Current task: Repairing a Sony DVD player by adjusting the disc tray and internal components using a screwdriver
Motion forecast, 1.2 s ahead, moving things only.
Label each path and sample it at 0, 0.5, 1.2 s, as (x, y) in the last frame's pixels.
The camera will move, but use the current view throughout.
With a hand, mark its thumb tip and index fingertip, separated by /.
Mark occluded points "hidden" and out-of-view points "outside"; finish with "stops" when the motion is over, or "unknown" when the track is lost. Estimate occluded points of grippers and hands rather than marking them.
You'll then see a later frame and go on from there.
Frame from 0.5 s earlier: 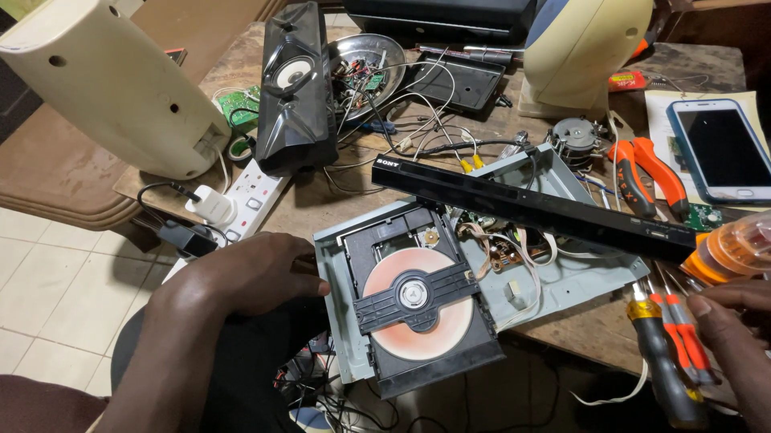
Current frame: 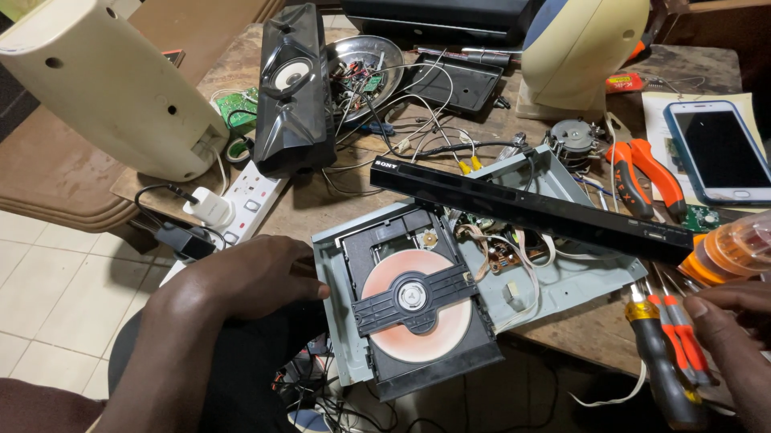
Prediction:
right hand: (696, 301)/(690, 303) (700, 304)/(701, 296) (702, 305)/(705, 293)

